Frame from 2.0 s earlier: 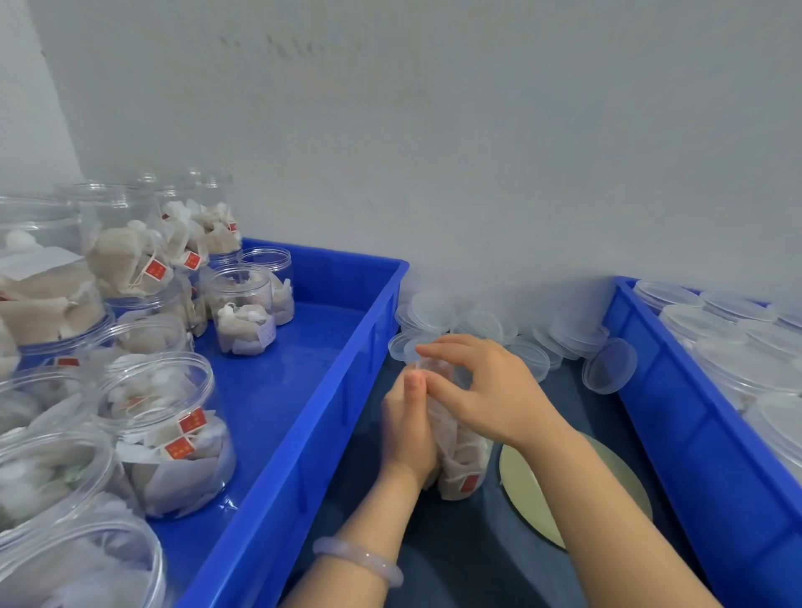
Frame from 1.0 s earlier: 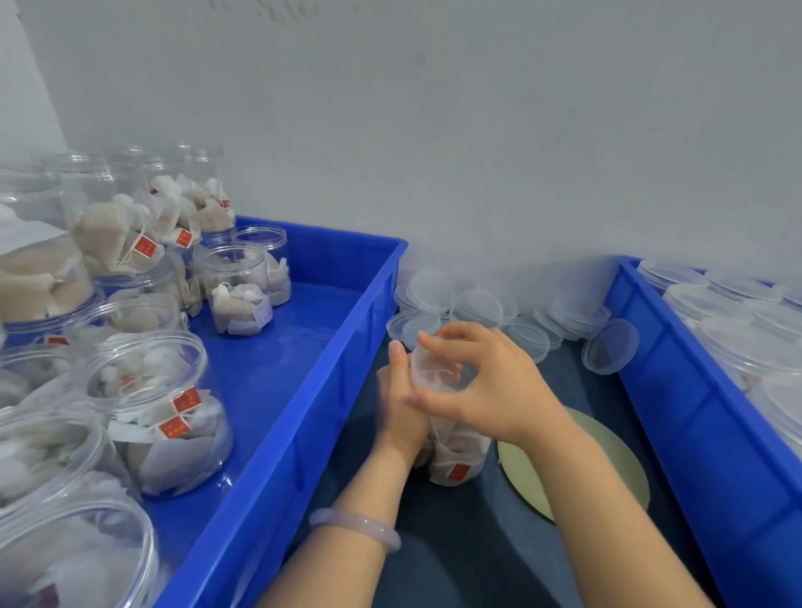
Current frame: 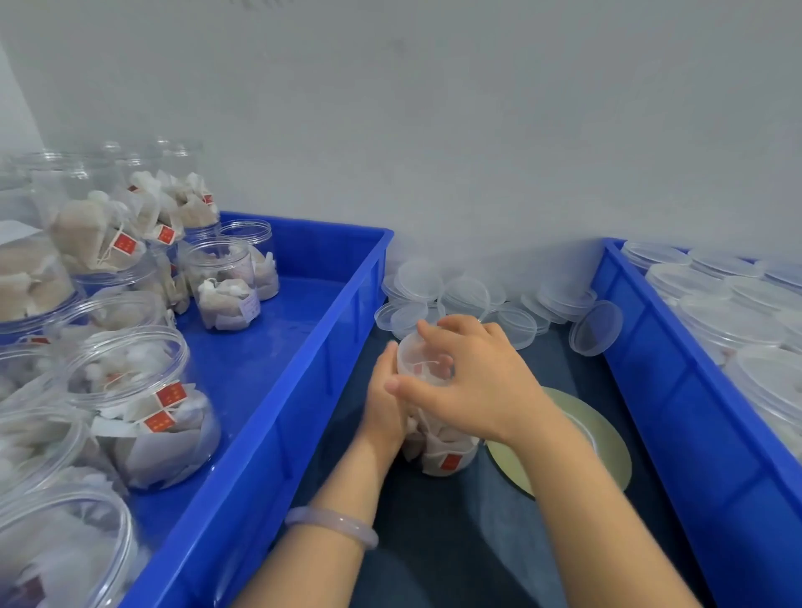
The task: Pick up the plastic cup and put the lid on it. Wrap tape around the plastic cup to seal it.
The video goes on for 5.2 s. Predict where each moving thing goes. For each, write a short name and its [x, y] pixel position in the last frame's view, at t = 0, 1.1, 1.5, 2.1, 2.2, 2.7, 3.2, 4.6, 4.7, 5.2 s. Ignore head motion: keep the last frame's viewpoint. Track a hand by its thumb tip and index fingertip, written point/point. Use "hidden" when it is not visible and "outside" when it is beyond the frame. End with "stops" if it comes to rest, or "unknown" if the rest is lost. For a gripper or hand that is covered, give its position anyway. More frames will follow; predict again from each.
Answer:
clear plastic cup of tea bags: [439, 416] [446, 406] [453, 409] [423, 387] [425, 380] [425, 380] [425, 380] [425, 380] [425, 380] [434, 379]
translucent round plastic lid: [432, 355] [439, 346] [456, 346] [426, 333] [426, 329] [426, 329] [426, 329] [426, 329] [426, 329] [432, 327]
yellowish tape roll: [559, 445] [559, 445] [559, 445] [526, 415] [523, 411] [521, 410] [519, 419] [531, 345] [524, 347] [495, 349]
left hand: [412, 333]/[450, 355] [479, 417]/[448, 363] [498, 405]/[449, 360] [449, 396]/[366, 335] [451, 385]/[416, 349] [479, 419]/[484, 391] [460, 411]/[471, 419] [458, 368]/[431, 336] [476, 363]/[426, 302] [482, 380]/[428, 326]
right hand: [390, 380]/[408, 324] [400, 369]/[414, 314] [409, 356]/[446, 310] [476, 429]/[492, 380] [488, 432]/[499, 384] [490, 442]/[493, 390] [481, 443]/[486, 400] [503, 334]/[497, 341] [490, 341]/[484, 348] [462, 364]/[457, 366]

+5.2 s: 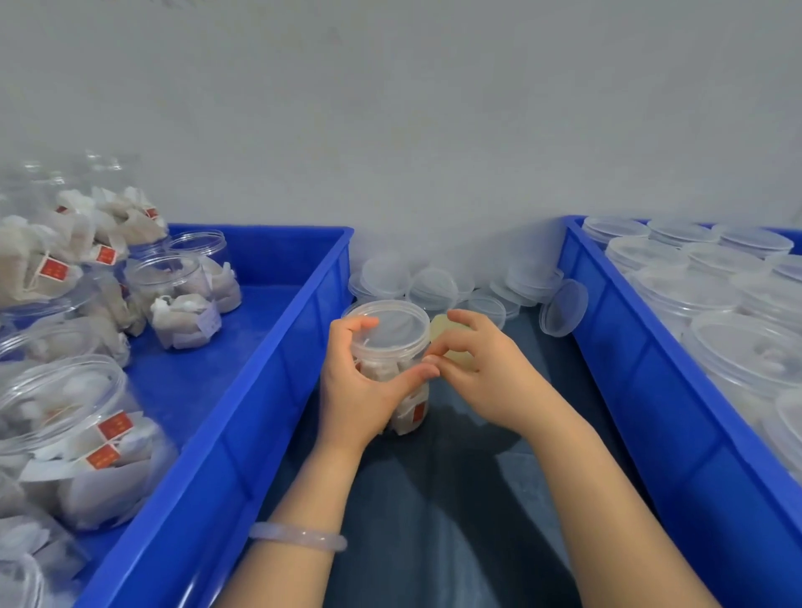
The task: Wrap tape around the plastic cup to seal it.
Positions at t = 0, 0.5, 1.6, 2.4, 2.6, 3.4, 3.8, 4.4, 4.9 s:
clear plastic cup of tea bags: [393, 379] [391, 376] [408, 411] [393, 416] [393, 417] [391, 408] [389, 401] [410, 414] [410, 411]
translucent round plastic lid: [388, 325] [386, 324] [411, 328] [395, 338] [398, 338] [400, 334] [396, 329] [406, 335] [413, 334]
yellowish tape roll: [454, 341] [450, 345] [520, 397] [537, 406] [528, 409] [533, 420] [527, 413] [533, 412] [538, 411]
left hand: [441, 374]/[384, 324] [426, 356]/[381, 321] [407, 339]/[407, 314] [406, 352]/[397, 307] [410, 359]/[401, 313] [437, 347]/[393, 292] [434, 347]/[388, 285] [433, 349]/[407, 301] [446, 339]/[409, 294]
right hand: [424, 359]/[419, 362] [419, 353]/[420, 361] [438, 360]/[437, 323] [432, 359]/[430, 330] [431, 354]/[433, 335] [433, 349]/[431, 358] [430, 350]/[427, 349] [427, 344]/[429, 333] [435, 341]/[430, 341]

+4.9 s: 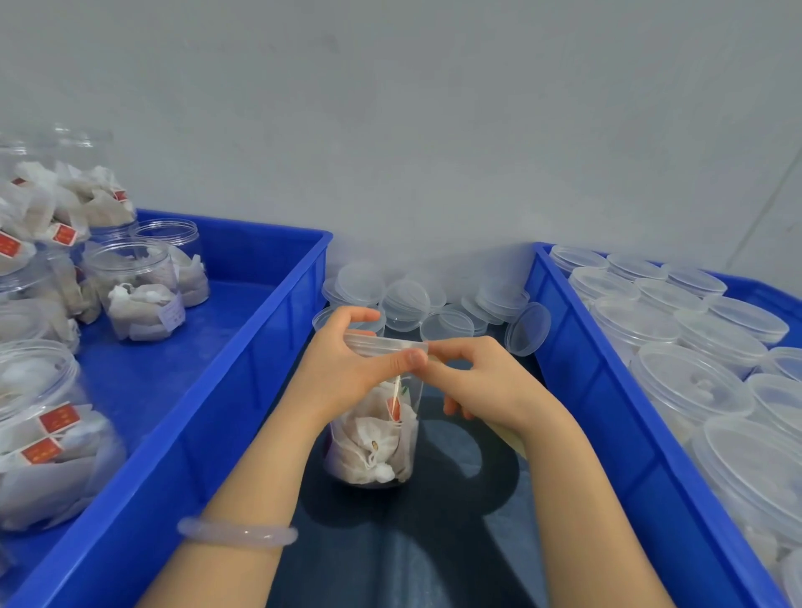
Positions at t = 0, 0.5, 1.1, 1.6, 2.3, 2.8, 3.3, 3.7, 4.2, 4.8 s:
clear plastic cup of tea bags: [376, 420] [366, 419] [373, 428] [369, 420] [362, 423] [358, 420] [364, 423] [359, 423] [366, 427] [348, 441]
translucent round plastic lid: [385, 345] [374, 346] [382, 352] [382, 346] [375, 348] [370, 345] [376, 349] [377, 349] [379, 359] [371, 374]
yellowish tape roll: [499, 425] [492, 418] [482, 417] [480, 416] [475, 420] [483, 420] [473, 414] [470, 415] [465, 413] [461, 438]
left hand: [418, 352]/[384, 306] [413, 353]/[377, 313] [407, 372]/[388, 313] [420, 363]/[381, 302] [412, 364]/[382, 313] [408, 365]/[371, 306] [417, 371]/[388, 312] [420, 384]/[394, 310] [413, 399]/[404, 323] [383, 430]/[408, 358]
right hand: [406, 354]/[401, 353] [403, 364]/[401, 353] [402, 378]/[401, 350] [408, 384]/[408, 354] [393, 369]/[407, 351] [409, 379]/[406, 363] [398, 374]/[401, 344] [392, 376]/[397, 347] [393, 399]/[394, 347] [381, 428]/[383, 371]

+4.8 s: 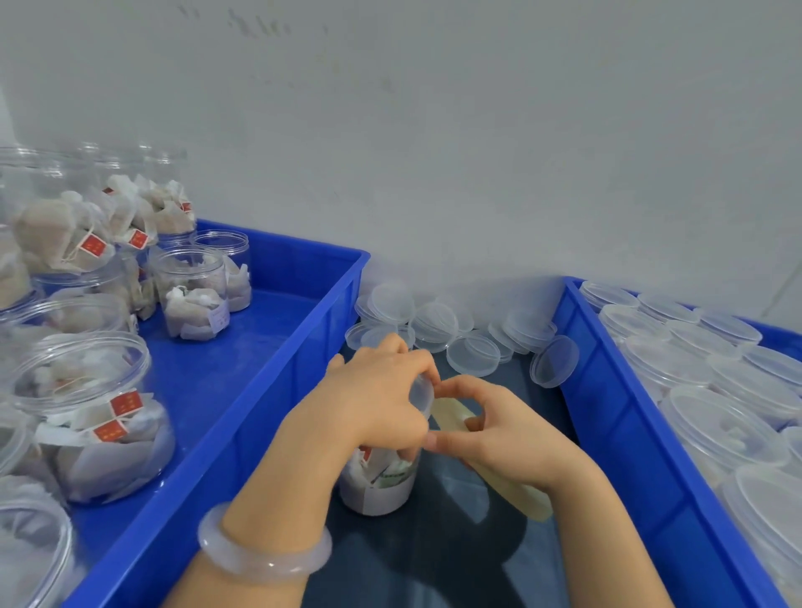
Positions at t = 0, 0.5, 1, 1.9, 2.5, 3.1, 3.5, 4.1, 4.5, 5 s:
clear plastic cup of tea bags: [382, 451] [389, 446] [404, 393] [403, 408] stops
translucent round plastic lid: [407, 390] [416, 382] [413, 372] [408, 356] [406, 355] [407, 355] [405, 354] [407, 356] stops
yellowish tape roll: [491, 459] [498, 460] [497, 486] [527, 477] stops
left hand: [415, 445]/[442, 378] [432, 414]/[442, 382] [440, 369]/[433, 345] [382, 341]/[398, 333] [375, 342]/[391, 333] [377, 341]/[394, 332] [373, 342]/[391, 331] [380, 347]/[396, 336] stops
right hand: [416, 442]/[419, 388] [428, 437]/[440, 428] [428, 461]/[424, 470] [472, 393]/[449, 365] [436, 384]/[434, 371] [443, 388]/[437, 393] [443, 383]/[437, 379] [445, 383]/[441, 372] stops

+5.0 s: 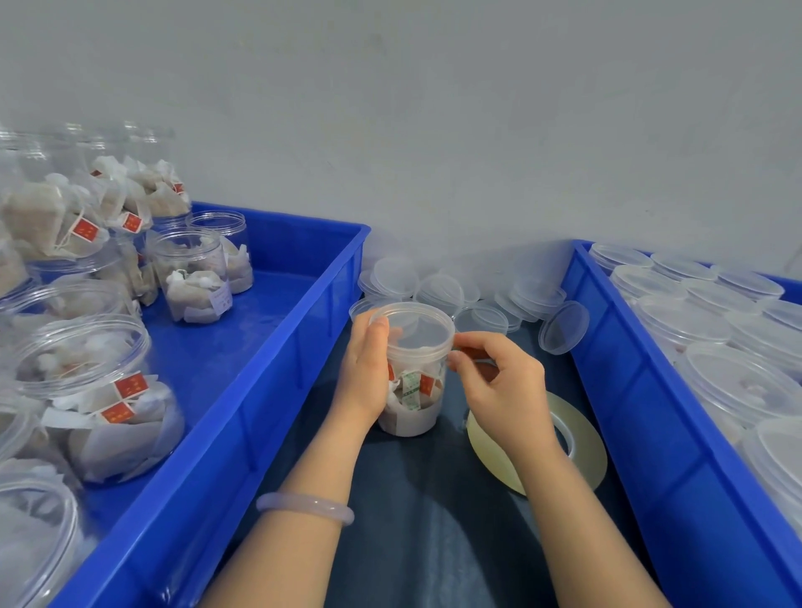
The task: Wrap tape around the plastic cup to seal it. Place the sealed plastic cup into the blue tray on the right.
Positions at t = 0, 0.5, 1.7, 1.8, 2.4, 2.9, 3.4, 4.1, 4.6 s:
clear plastic cup of tea bags: [411, 377] [415, 388] [413, 389] [412, 392] [412, 394] [418, 393] [431, 405] outside outside
translucent round plastic lid: [415, 326] [419, 336] [417, 329] [414, 334] [415, 334] [423, 337] [435, 343] outside outside
left hand: [383, 317]/[400, 308] [385, 321]/[410, 319] [416, 291]/[397, 317] [408, 294]/[401, 315] [404, 305]/[391, 279] [412, 315]/[414, 303] [417, 333]/[434, 342] outside outside
right hand: [455, 354]/[444, 341] [458, 307]/[450, 293] [424, 303]/[434, 310] [424, 313]/[433, 310] [437, 321]/[420, 307] [444, 342]/[447, 311] [467, 340]/[466, 323] outside outside

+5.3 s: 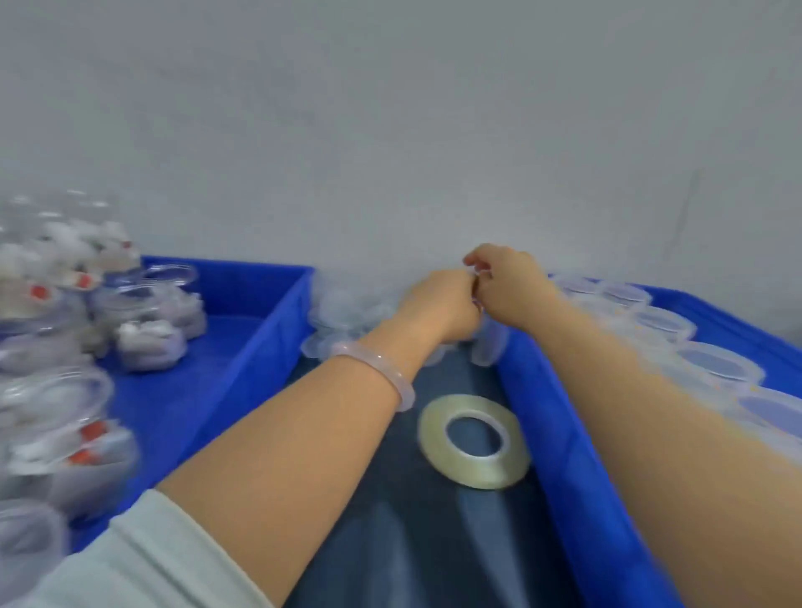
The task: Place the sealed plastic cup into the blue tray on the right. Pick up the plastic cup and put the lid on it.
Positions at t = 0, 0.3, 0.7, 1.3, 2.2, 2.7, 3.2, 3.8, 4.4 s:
clear plastic cup of tea bags: hidden outside outside outside [368, 399] [370, 397] [366, 402] [366, 409] [373, 406]
translucent round plastic lid: hidden hidden hidden hidden hidden [425, 316] [355, 349] [357, 361] [366, 333]
left hand: [470, 299]/[475, 294] [227, 319]/[242, 304] [100, 304]/[96, 275] outside [404, 357]/[360, 320] [376, 346]/[347, 328] [320, 351]/[331, 327] [307, 354]/[365, 356] [321, 355]/[365, 370]
right hand: [477, 279]/[463, 260] [254, 304]/[239, 301] [132, 321]/[118, 299] [69, 291]/[76, 259] [412, 370]/[399, 351] [451, 301]/[434, 304] [321, 338]/[338, 335] [312, 385]/[327, 343] [337, 347]/[335, 302]

